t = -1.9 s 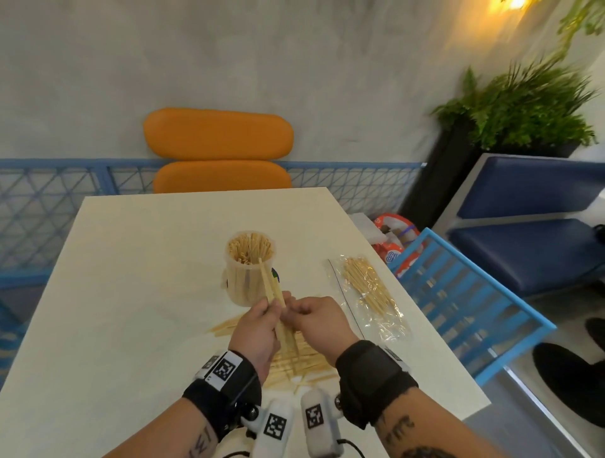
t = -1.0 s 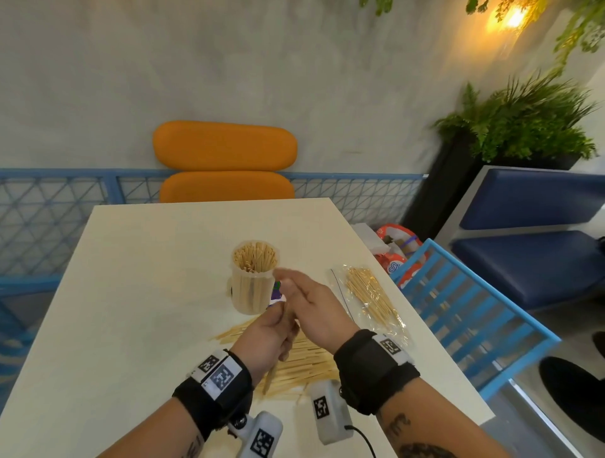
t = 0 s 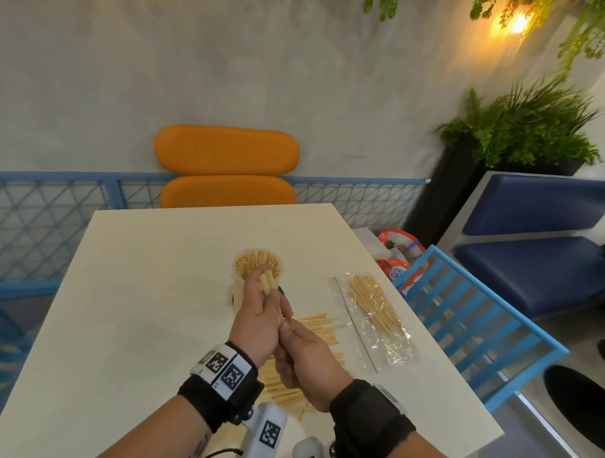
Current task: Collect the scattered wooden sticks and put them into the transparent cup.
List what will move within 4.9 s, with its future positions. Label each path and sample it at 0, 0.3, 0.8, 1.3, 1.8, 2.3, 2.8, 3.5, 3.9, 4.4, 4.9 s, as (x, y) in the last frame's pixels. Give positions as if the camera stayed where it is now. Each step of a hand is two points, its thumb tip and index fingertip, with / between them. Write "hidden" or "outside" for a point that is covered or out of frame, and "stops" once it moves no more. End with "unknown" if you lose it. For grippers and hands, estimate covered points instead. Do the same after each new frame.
bunch of wooden sticks: (275, 307) (277, 306) (244, 235) (264, 253) hidden hidden hidden hidden hidden hidden hidden
bunch of wooden sticks: hidden hidden hidden hidden hidden hidden (293, 325) (277, 339) (264, 337) (217, 374) (231, 367)
left hand: (274, 287)/(275, 263) (274, 291)/(277, 263) (237, 214)/(235, 190) (265, 239)/(272, 226) (253, 263)/(264, 266) (256, 267)/(255, 249) (222, 284)/(225, 272) (228, 340)/(237, 335) (263, 331)/(281, 339) (218, 357)/(231, 349) (235, 345)/(251, 343)
right hand: (284, 320)/(278, 338) (287, 319)/(273, 336) (289, 269)/(275, 268) (291, 279)/(288, 268) (280, 283)/(280, 264) (280, 284)/(275, 258) (312, 325)/(307, 317) (301, 336)/(297, 341) (288, 363)/(286, 361) (294, 375)/(292, 379) (294, 348)/(301, 363)

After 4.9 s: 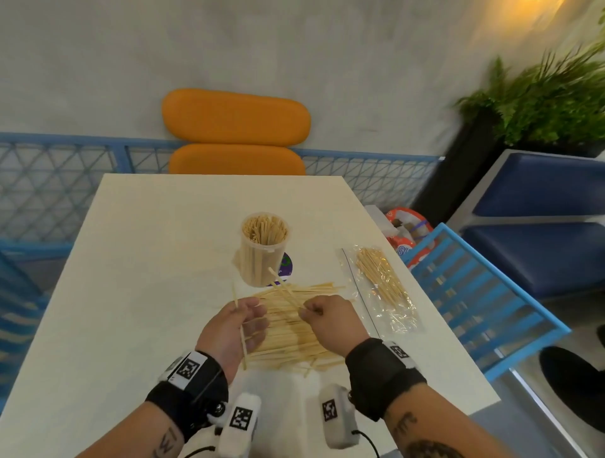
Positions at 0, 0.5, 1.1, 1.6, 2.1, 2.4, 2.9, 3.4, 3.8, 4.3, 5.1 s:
bunch of wooden sticks: (240, 326) (277, 305) (278, 266) (316, 294) (297, 274) (266, 241) (256, 180) (277, 227) hidden hidden hidden
left hand: (245, 305)/(260, 304) (277, 300)/(289, 304) (287, 281)/(299, 288) (309, 310)/(318, 320) (303, 269)/(312, 284) (260, 220)/(275, 228) (252, 161)/(248, 120) (269, 213)/(276, 217) (268, 229)/(279, 228) (244, 274)/(256, 266) (240, 299)/(250, 293)
right hand: (301, 311)/(309, 325) (309, 322)/(308, 326) (290, 298)/(281, 313) (319, 239)/(316, 225) (302, 250)/(291, 239) (279, 269)/(272, 271) (295, 216)/(285, 214) (293, 240)/(288, 227) (316, 250)/(310, 239) (310, 349)/(306, 334) (318, 315)/(314, 320)

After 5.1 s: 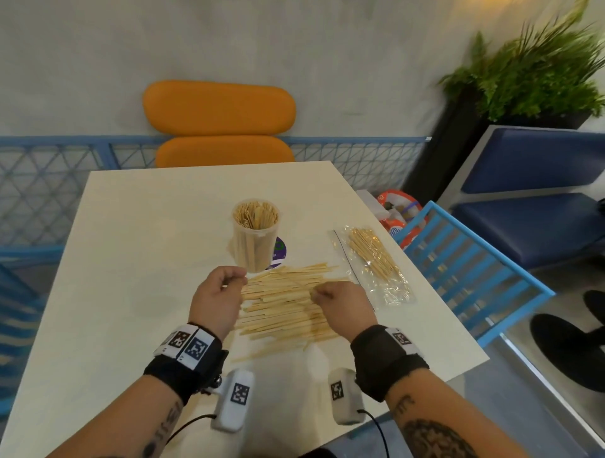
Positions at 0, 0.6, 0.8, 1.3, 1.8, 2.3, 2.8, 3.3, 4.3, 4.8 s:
bunch of wooden sticks: (291, 286) (254, 297) (246, 300) (256, 296) (280, 282) (290, 292) (275, 250) (282, 244) (257, 175) (264, 190)
left hand: (236, 281)/(246, 275) (252, 281)/(266, 283) (245, 292)/(261, 291) (259, 284)/(274, 286) (281, 275)/(295, 281) (297, 287)/(303, 294) (277, 243)/(288, 245) (282, 236)/(287, 223) (256, 155)/(259, 131) (260, 171)/(263, 153)
right hand: (313, 292)/(310, 297) (319, 342)/(317, 330) (321, 332)/(313, 335) (311, 287)/(316, 299) (284, 283)/(295, 289) (298, 244)/(286, 249) (300, 255)/(290, 251) (292, 266)/(292, 282) (304, 220)/(288, 224) (303, 238)/(289, 243)

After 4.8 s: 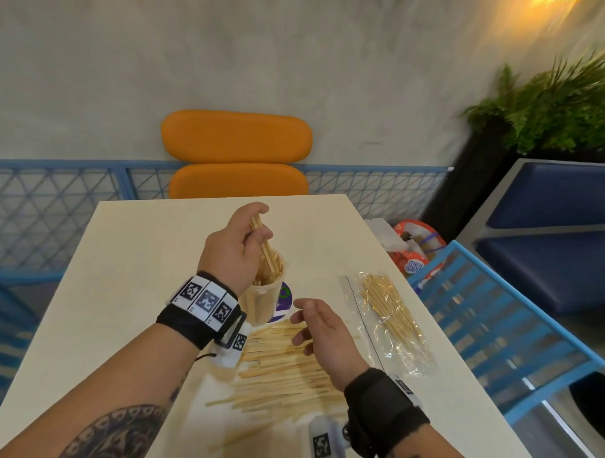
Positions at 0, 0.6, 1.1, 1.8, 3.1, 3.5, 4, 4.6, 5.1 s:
bunch of wooden sticks: hidden hidden hidden hidden (241, 374) (299, 347) (283, 359) (285, 364) (279, 307)
left hand: (262, 226)/(267, 207) (260, 262)/(274, 267) (253, 266)/(266, 260) (279, 366)/(290, 366) (234, 350)/(250, 358) (290, 333)/(309, 329) (290, 329)/(300, 339) (305, 326)/(310, 331) (270, 281)/(284, 278)
right hand: (308, 302)/(292, 305) (317, 306)/(304, 307) (342, 364)/(339, 360) (357, 425)/(346, 414) (307, 361)/(306, 369) (298, 352)/(303, 362) (307, 304)/(311, 285) (307, 305)/(298, 286) (294, 338)/(285, 351)

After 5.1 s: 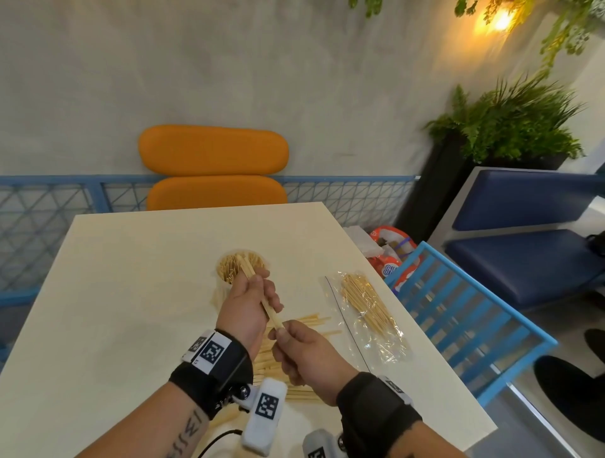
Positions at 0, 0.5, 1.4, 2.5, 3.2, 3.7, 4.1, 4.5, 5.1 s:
bunch of wooden sticks: (265, 300) (264, 305) (270, 314) (232, 230) hidden hidden hidden hidden hidden
bunch of wooden sticks: hidden hidden hidden hidden hidden hidden hidden (267, 376) (267, 336)
left hand: (256, 277)/(268, 273) (253, 281)/(251, 255) (260, 287)/(267, 272) (213, 209)/(223, 193) (248, 268)/(261, 266) (252, 271)/(259, 261) (239, 312)/(250, 304) (220, 344)/(234, 333) (271, 334)/(286, 343)
right hand: (280, 328)/(271, 341) (271, 330)/(270, 341) (270, 340)/(265, 329) (289, 288)/(282, 279) (296, 315)/(291, 305) (304, 335)/(296, 330) (285, 397)/(286, 378) (292, 373)/(293, 377) (276, 357)/(278, 360)

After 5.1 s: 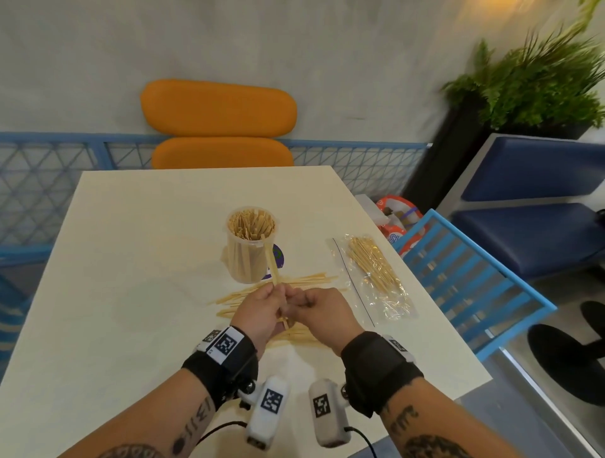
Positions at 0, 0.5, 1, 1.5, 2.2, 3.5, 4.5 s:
bunch of wooden sticks: (278, 288) (284, 315) (244, 305) (242, 297) (241, 312) (284, 316) (282, 267)
left hand: (282, 287)/(296, 295) (284, 316)/(294, 323) (245, 299)/(249, 313) (243, 292)/(251, 301) (244, 310)/(253, 319) (296, 288)/(296, 303) (279, 252)/(281, 228)
right hand: (286, 307)/(288, 310) (298, 275)/(287, 277) (287, 305)/(286, 306) (310, 293)/(301, 296) (303, 312)/(298, 311) (291, 254)/(284, 263) (292, 273)/(283, 288)

